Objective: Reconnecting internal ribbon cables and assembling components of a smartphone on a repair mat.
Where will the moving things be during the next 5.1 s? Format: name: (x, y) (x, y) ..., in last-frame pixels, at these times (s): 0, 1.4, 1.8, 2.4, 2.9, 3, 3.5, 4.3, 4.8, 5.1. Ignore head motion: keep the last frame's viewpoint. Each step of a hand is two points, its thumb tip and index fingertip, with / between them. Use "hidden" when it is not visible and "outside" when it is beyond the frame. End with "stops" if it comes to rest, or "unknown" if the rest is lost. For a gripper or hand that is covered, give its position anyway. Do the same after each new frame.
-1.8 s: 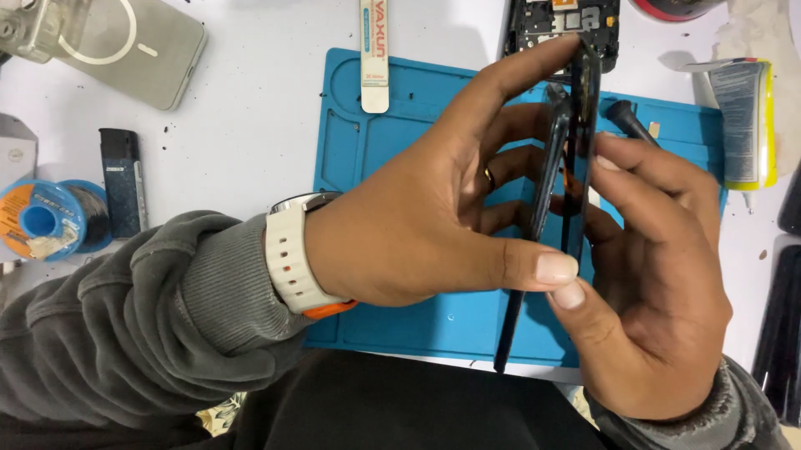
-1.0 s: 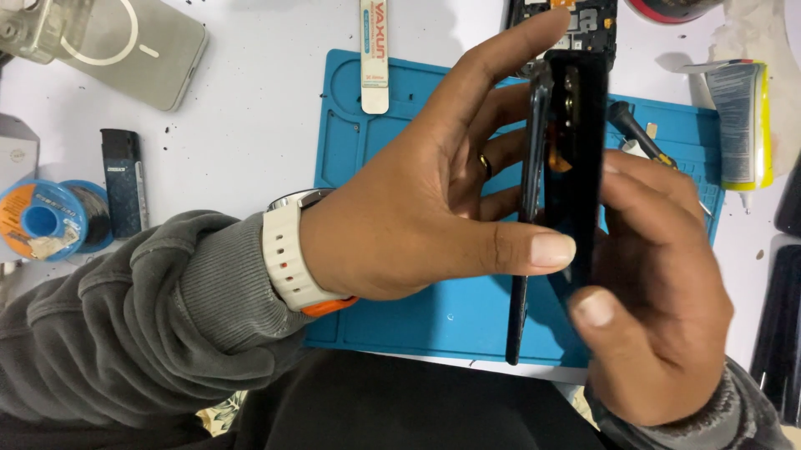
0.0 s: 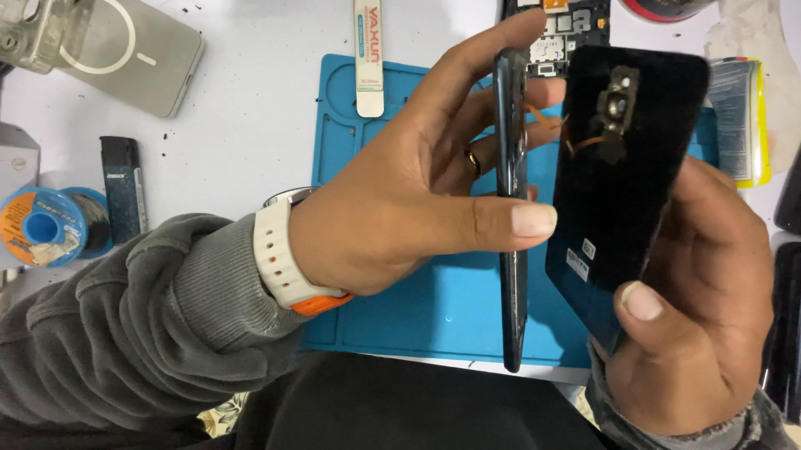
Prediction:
black smartphone body: (512, 206) (533, 269) (533, 273) (535, 249) (545, 252) (545, 252) (545, 263) (531, 281) (530, 286) (529, 277)
glossy black phone back cover: (619, 190) (601, 272) (597, 277) (595, 244) (605, 244) (606, 244) (599, 255) (584, 308) (558, 312) (567, 307)
left hand: (532, 225)/(532, 26) (558, 299)/(592, 118) (560, 304)/(599, 130) (568, 283)/(584, 88) (575, 294)/(593, 94) (574, 297)/(592, 98) (578, 297)/(592, 96) (563, 300)/(595, 134) (569, 296)/(580, 153) (563, 287)/(579, 144)
right hand: (635, 302)/(684, 164) (587, 229)/(621, 183) (582, 230)/(609, 218) (608, 221)/(648, 176) (578, 214)/(608, 193) (578, 217)/(618, 188) (613, 204)/(641, 183) (588, 265)/(617, 227) (571, 242)/(572, 247) (596, 232)/(591, 244)

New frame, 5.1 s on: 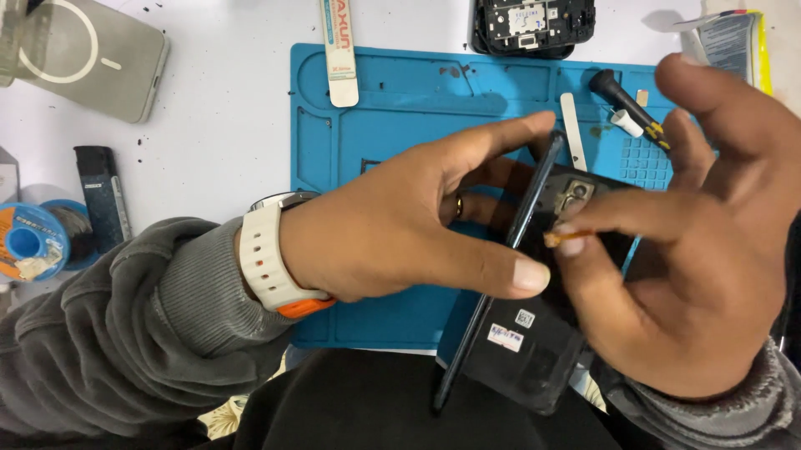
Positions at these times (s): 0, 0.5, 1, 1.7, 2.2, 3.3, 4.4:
black smartphone body: (506, 265) (503, 198) (515, 214) (516, 227) (518, 237) (473, 214) (440, 254)
glossy black phone back cover: (551, 294) (562, 200) (571, 204) (576, 211) (572, 227) (600, 207) (530, 270)
left hand: (532, 275)/(558, 119) (523, 223)/(521, 34) (533, 249)/(536, 35) (535, 260)/(544, 47) (536, 273)/(555, 62) (430, 113)/(506, 75) (548, 215)/(526, 85)
right hand: (579, 212)/(573, 226) (590, 195)/(683, 83) (588, 176)/(617, 154) (593, 165)/(639, 135) (619, 145)/(666, 124) (669, 126)/(678, 117) (586, 202)/(596, 148)

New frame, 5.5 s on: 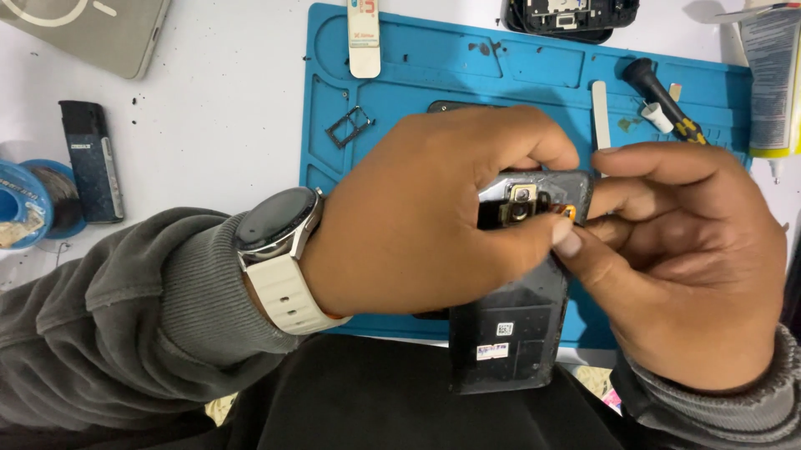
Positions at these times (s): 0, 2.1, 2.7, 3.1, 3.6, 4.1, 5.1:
glossy black phone back cover: (516, 278) hidden (599, 206) (589, 209) (603, 156) (590, 166) (587, 177)
left hand: (555, 220)/(560, 186) (395, 133)/(386, 183) (433, 135)/(448, 140) (437, 132)/(433, 146) (461, 148)/(463, 127) (458, 131)/(437, 136) (446, 127)/(430, 132)

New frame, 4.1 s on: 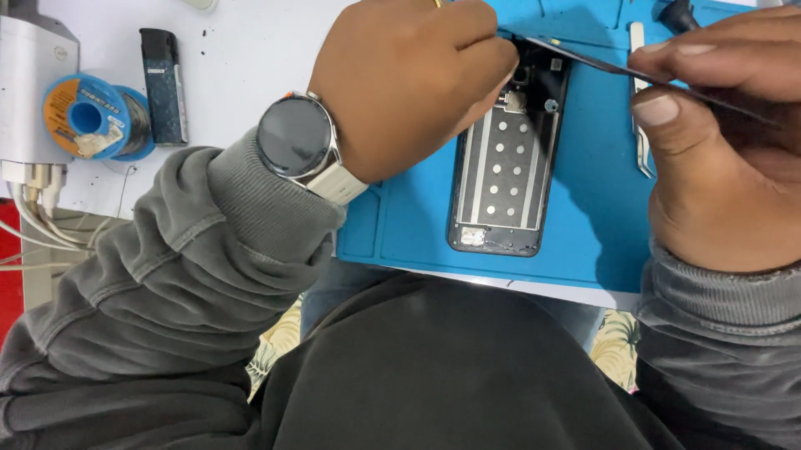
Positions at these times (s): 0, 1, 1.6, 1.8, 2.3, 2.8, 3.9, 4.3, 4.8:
glossy black phone back cover: (638, 77) (635, 87) (631, 86) (616, 90) (617, 98) (613, 97) (613, 103) (621, 95) (629, 95)
left hand: (504, 65)/(485, 66) (494, 59)/(479, 62) (495, 54)/(487, 58) (493, 81)/(473, 85) (465, 83)/(452, 98) (465, 99)/(459, 104) (473, 111)/(453, 135) (457, 102)/(453, 99) (452, 109)/(456, 93)
right hand: (648, 82)/(679, 60) (639, 94)/(674, 83) (636, 95)/(670, 86) (629, 107)/(665, 95) (625, 113)/(655, 100) (614, 111)/(650, 99) (608, 113)/(645, 100) (623, 111)/(666, 98) (649, 113)/(683, 94)

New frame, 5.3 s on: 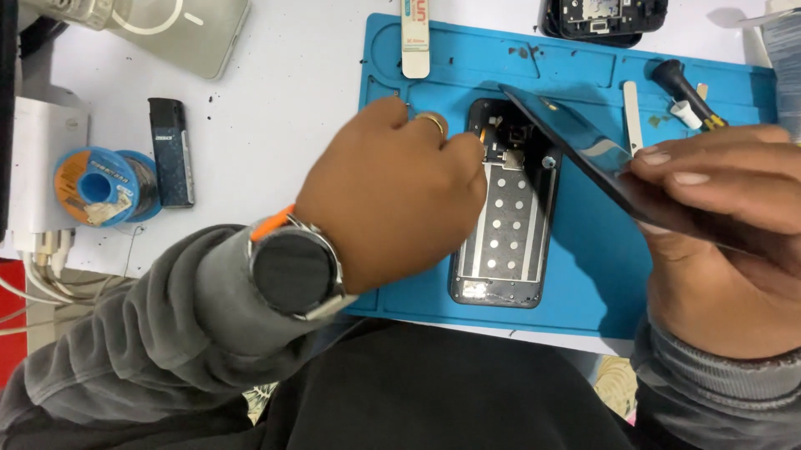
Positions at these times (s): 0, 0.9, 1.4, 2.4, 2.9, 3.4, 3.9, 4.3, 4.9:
glossy black phone back cover: (619, 175) (621, 174) (614, 177) (563, 192) (590, 186) (552, 191) (542, 170) (551, 170) (547, 203)
left hand: (444, 163)/(429, 206) (436, 161)/(442, 175) (456, 157)/(480, 151) (455, 134)/(432, 160) (497, 125)/(446, 149) (480, 132)/(437, 156) (481, 107)/(430, 122) (489, 104)/(437, 120) (475, 147)/(412, 164)
right hand: (639, 197)/(672, 185) (632, 197)/(671, 189) (645, 214)/(674, 199) (603, 246)/(624, 235) (625, 229)/(652, 216) (594, 291)/(606, 244) (581, 255)/(590, 233) (596, 259)/(606, 235) (581, 286)/(589, 264)

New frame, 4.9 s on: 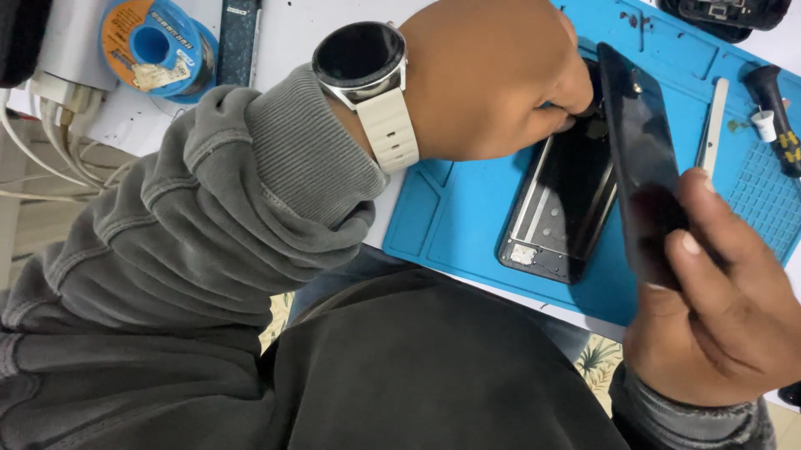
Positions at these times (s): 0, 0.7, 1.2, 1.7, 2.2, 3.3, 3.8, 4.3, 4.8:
glossy black phone back cover: (643, 169) (682, 169) (659, 158) (681, 155) (668, 155) (657, 134) (663, 132) (659, 134) (666, 150)
left hand: (566, 103)/(507, 102) (547, 125)/(578, 110) (565, 123)/(507, 109) (616, 48)/(550, 60) (627, 87)/(564, 66) (619, 80)/(600, 67) (629, 77)/(600, 74) (619, 72)/(619, 78) (598, 47)/(564, 42)
right hand: (656, 259)/(677, 235) (691, 282)/(742, 258) (671, 272)/(719, 239) (686, 268)/(740, 236) (674, 245)/(719, 217) (670, 245)/(670, 227) (674, 227)/(687, 209) (686, 226)/(684, 207) (704, 282)/(698, 221)

